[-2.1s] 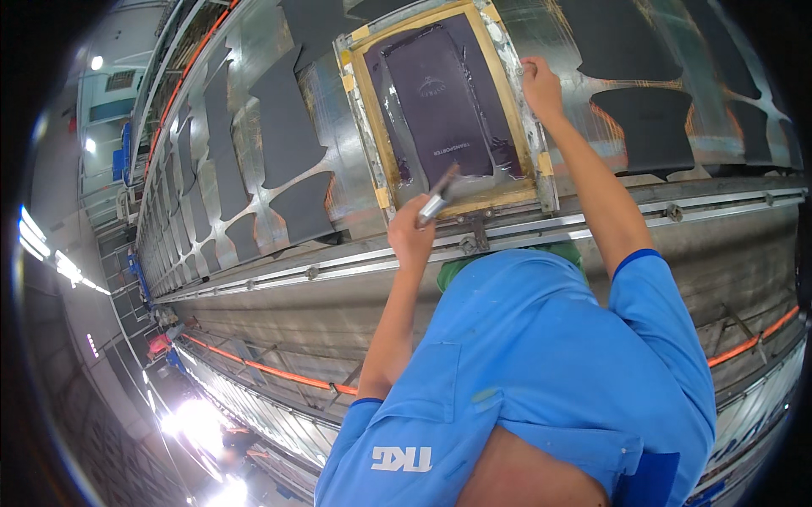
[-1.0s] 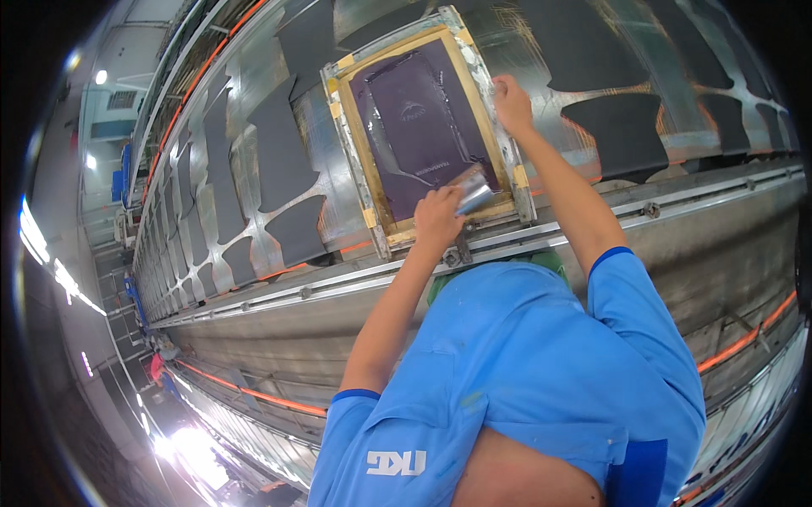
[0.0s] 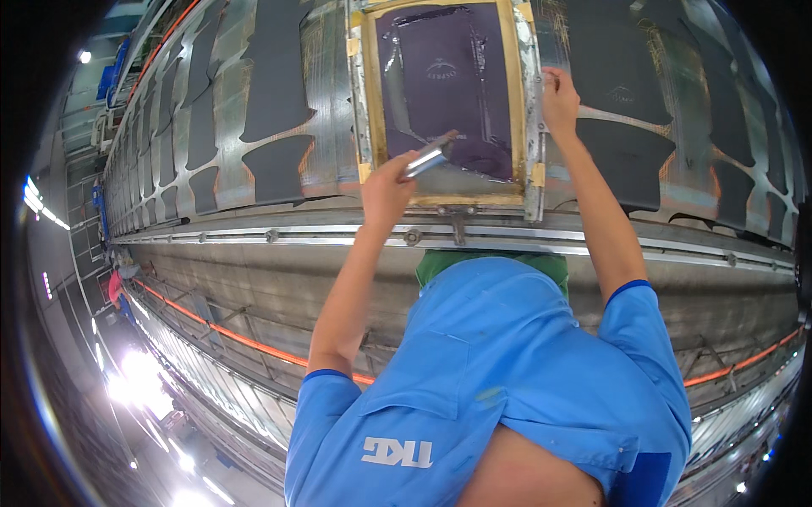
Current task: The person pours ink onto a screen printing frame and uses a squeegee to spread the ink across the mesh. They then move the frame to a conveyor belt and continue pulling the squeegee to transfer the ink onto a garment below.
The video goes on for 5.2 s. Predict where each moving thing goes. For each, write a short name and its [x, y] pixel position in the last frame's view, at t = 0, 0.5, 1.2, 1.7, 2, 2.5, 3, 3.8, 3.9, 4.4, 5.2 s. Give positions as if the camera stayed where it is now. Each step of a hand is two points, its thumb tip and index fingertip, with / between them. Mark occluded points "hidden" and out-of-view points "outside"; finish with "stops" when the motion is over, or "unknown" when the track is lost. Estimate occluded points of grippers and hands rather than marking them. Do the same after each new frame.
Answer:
screen printing frame with purple mesh: [445, 96] [430, 104] [437, 99] [448, 97] [452, 102] [462, 93] [466, 94] [393, 87] [342, 101] [314, 116] [314, 118]
metal-handled squeegee: [426, 157] [414, 192] [426, 37] [445, 173] [442, 54] [462, 101] [463, 42] [419, 160] [361, 176] [292, 196] [311, 63]
left hand: [411, 182]/[414, 156] [396, 208]/[409, 188] [414, 47]/[416, 39] [428, 175]/[446, 165] [431, 67]/[431, 59] [444, 97]/[456, 87] [449, 49]/[450, 38] [416, 182]/[421, 154] [355, 195]/[360, 171] [288, 218]/[287, 195] [299, 75]/[304, 66]
right hand: [547, 75]/[545, 70] [524, 74]/[522, 71] [537, 86]/[535, 83] [551, 82]/[549, 80] [557, 83]/[555, 82] [569, 81]/[567, 78] [573, 82]/[569, 78] [505, 51]/[504, 47] [435, 59]/[437, 56] [385, 78]/[388, 76] [386, 87]/[390, 85]

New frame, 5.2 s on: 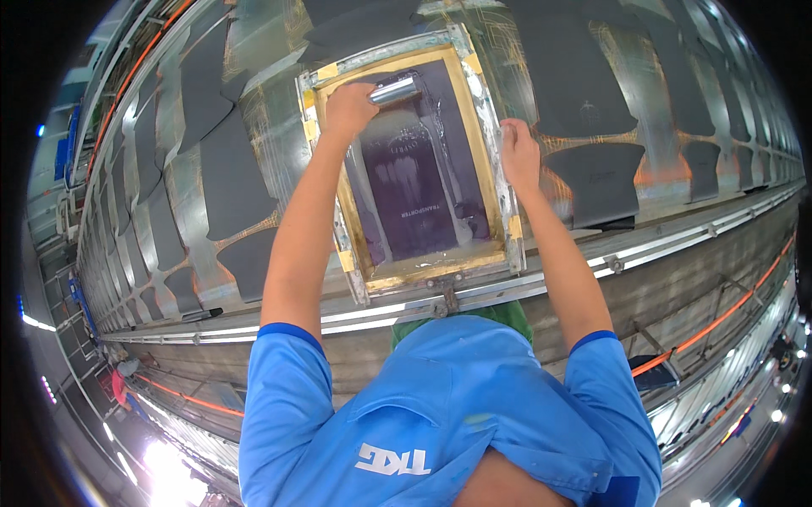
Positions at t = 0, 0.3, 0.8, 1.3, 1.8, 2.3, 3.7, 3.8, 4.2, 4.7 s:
screen printing frame with purple mesh: [409, 162] [410, 158] [408, 166] [408, 158] [407, 164] [404, 154] [259, 215] stops
metal-handled squeegee: [390, 93] [420, 200] [388, 98] [399, 135] [405, 140] [420, 245] [256, 228] [245, 190] [256, 212] [244, 196]
left hand: [376, 108]/[378, 96] [398, 209]/[413, 193] [375, 117]/[376, 103] [386, 144]/[390, 130] [388, 147]/[396, 133] [412, 264]/[414, 246] [253, 241]/[251, 225] [241, 205]/[240, 190] [246, 220]/[251, 209] [240, 211]/[239, 202]
right hand: [509, 128]/[507, 124] [509, 124]/[507, 121] [506, 128]/[504, 123] [508, 126]/[505, 124] [507, 127]/[504, 123] [499, 105]/[496, 100] [312, 177]/[315, 173] stops

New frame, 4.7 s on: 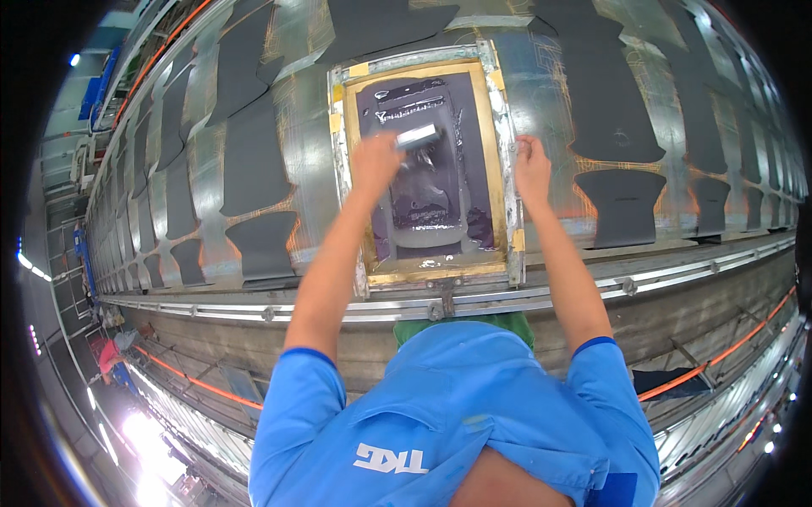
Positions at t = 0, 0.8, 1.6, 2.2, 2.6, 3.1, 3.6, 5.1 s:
metal-handled squeegee: [411, 139] [415, 88] [438, 256] [448, 249] [428, 282] [420, 151] [428, 185] [426, 152]
left hand: [399, 156]/[401, 145] [405, 98]/[403, 84] [426, 267]/[434, 250] [437, 267]/[445, 245] [414, 293]/[427, 274] [403, 162]/[411, 146] [406, 192]/[421, 182] [407, 157]/[419, 148]
right hand: [523, 143]/[520, 140] [524, 146]/[522, 142] [529, 128]/[526, 123] [524, 146]/[520, 141] [521, 141]/[518, 135] [521, 148]/[519, 144] stops

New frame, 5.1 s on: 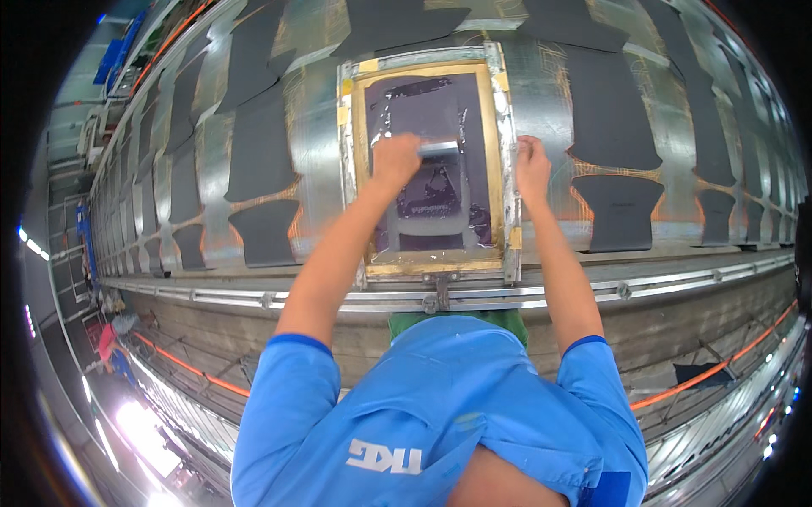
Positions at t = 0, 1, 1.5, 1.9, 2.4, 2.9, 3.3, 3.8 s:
screen printing frame with purple mesh: [428, 162] [282, 186] [277, 193] stops
metal-handled squeegee: [431, 151] [286, 258] [279, 279] [269, 176] [278, 221] [269, 150] [273, 197] [277, 190]
left hand: [413, 155]/[425, 147] [282, 270]/[284, 253] [275, 288]/[277, 273] [260, 187]/[264, 173] [265, 226]/[272, 217] [259, 164]/[262, 153] [263, 199]/[269, 189] [262, 181]/[271, 174]
right hand: [523, 148]/[521, 144] [348, 158]/[349, 153] [333, 164]/[335, 159] stops

